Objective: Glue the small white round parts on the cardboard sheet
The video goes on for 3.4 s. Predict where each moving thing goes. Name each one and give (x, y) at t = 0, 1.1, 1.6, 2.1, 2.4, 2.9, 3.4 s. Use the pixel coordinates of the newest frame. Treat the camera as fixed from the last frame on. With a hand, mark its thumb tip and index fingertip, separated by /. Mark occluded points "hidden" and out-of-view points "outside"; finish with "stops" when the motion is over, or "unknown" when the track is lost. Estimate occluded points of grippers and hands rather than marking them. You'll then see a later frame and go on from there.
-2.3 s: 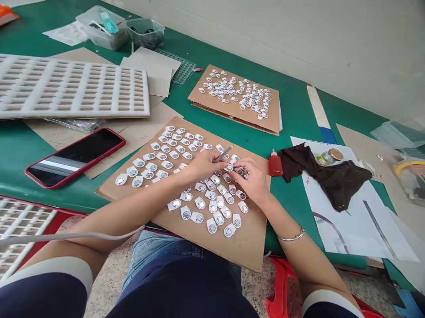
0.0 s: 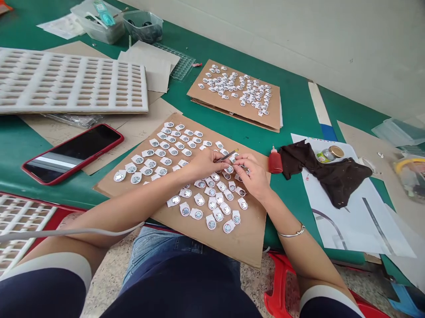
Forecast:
metal tweezers with yellow end: (225, 157) hidden hidden (174, 95) (224, 134) (177, 99) (181, 115)
left hand: (229, 166)/(230, 166) outside unknown

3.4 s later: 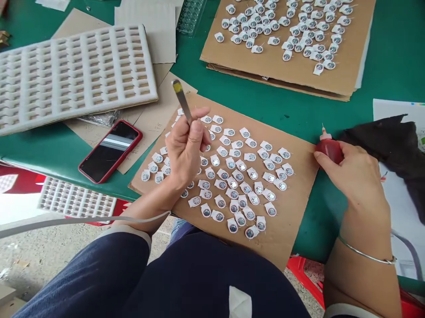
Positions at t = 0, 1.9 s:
red glue bottle: (329, 148) (358, 145)
metal tweezers with yellow end: (187, 112) (87, 109)
left hand: (199, 118)/(207, 112) (121, 124)/(143, 121)
right hand: (319, 154)/(329, 149) (345, 152)/(350, 136)

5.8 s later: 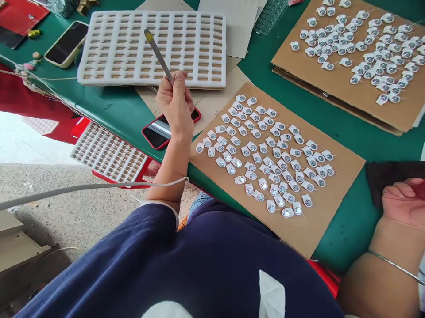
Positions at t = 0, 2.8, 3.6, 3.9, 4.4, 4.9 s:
metal tweezers with yellow end: (163, 64) (185, 80) (364, 92) (319, 148) (311, 162) (310, 164)
left hand: (179, 74)/(187, 77) (178, 76)/(198, 76) (363, 131)/(370, 119) (336, 157)/(347, 154) (324, 162)/(330, 162) (321, 162)/(325, 161)

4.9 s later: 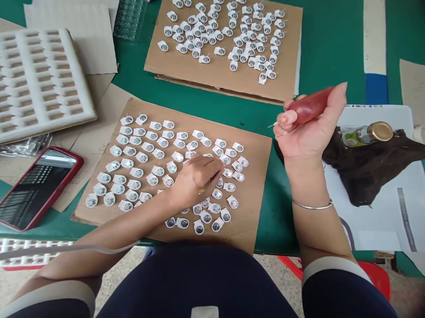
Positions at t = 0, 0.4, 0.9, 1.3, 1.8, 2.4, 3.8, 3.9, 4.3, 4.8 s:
red glue bottle: (309, 108) (291, 117) (265, 138) (250, 145) (246, 146) (246, 147) (249, 145) (250, 145) (251, 144) (252, 147)
metal tweezers with yellow end: (211, 181) (213, 189) (220, 197) (220, 200) (222, 201) (222, 201) (222, 200) (222, 201) (217, 195) (210, 176)
left hand: (220, 174)/(225, 171) (218, 176)/(221, 179) (219, 179)/(222, 182) (222, 180)/(222, 184) (220, 180)/(222, 185) (220, 180)/(222, 185) (221, 180)/(222, 185) (222, 180)/(223, 185) (219, 179)/(219, 184) (218, 171)/(222, 174)
right hand: (348, 84)/(303, 104) (304, 101)/(279, 118) (254, 133)/(254, 139) (234, 146)/(239, 148) (230, 148)/(235, 149) (230, 147)/(236, 149) (234, 144)/(239, 148) (235, 143)/(240, 148) (236, 145)/(242, 148) (235, 146)/(246, 150)

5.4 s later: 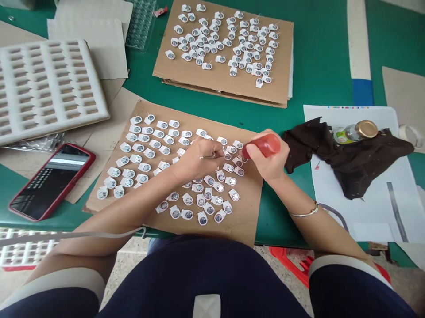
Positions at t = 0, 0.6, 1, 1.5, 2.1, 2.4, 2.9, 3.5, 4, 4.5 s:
red glue bottle: (262, 147) (261, 159) (260, 158) (258, 160) (257, 160) (257, 160) (255, 160) (282, 141) (290, 115) (268, 128)
metal tweezers with yellow end: (212, 157) (210, 153) (210, 152) (210, 152) (210, 153) (210, 153) (210, 153) (209, 151) (217, 154) (221, 164)
left hand: (221, 158)/(223, 163) (222, 156)/(222, 160) (222, 155)/(223, 160) (221, 156)/(222, 160) (222, 156)/(223, 160) (222, 156)/(223, 160) (222, 156)/(223, 160) (220, 155)/(221, 159) (224, 153)/(229, 155) (226, 158)/(228, 164)
right hand: (245, 147)/(252, 144) (247, 158)/(254, 152) (246, 158)/(253, 151) (245, 159)/(252, 153) (244, 159)/(250, 153) (244, 159)/(250, 153) (242, 159)/(248, 153) (284, 134)/(276, 134) (296, 103)/(283, 115) (262, 121)/(262, 125)

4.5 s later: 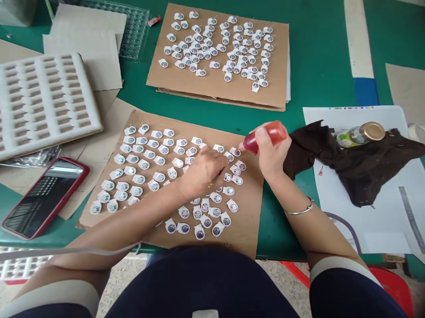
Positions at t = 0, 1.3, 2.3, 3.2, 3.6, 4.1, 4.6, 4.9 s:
red glue bottle: (264, 137) (252, 143) (255, 142) (268, 154) (264, 160) (261, 160) stops
metal tweezers with yellow end: (217, 175) (220, 189) (220, 188) (215, 162) stops
left hand: (222, 169)/(224, 174) (222, 173)/(221, 180) (222, 172)/(223, 177) (221, 162)/(225, 165) stops
right hand: (258, 130)/(258, 134) (237, 141)/(246, 141) (240, 141)/(250, 141) (250, 155)/(259, 147) (250, 159)/(259, 151) (247, 160)/(256, 151) stops

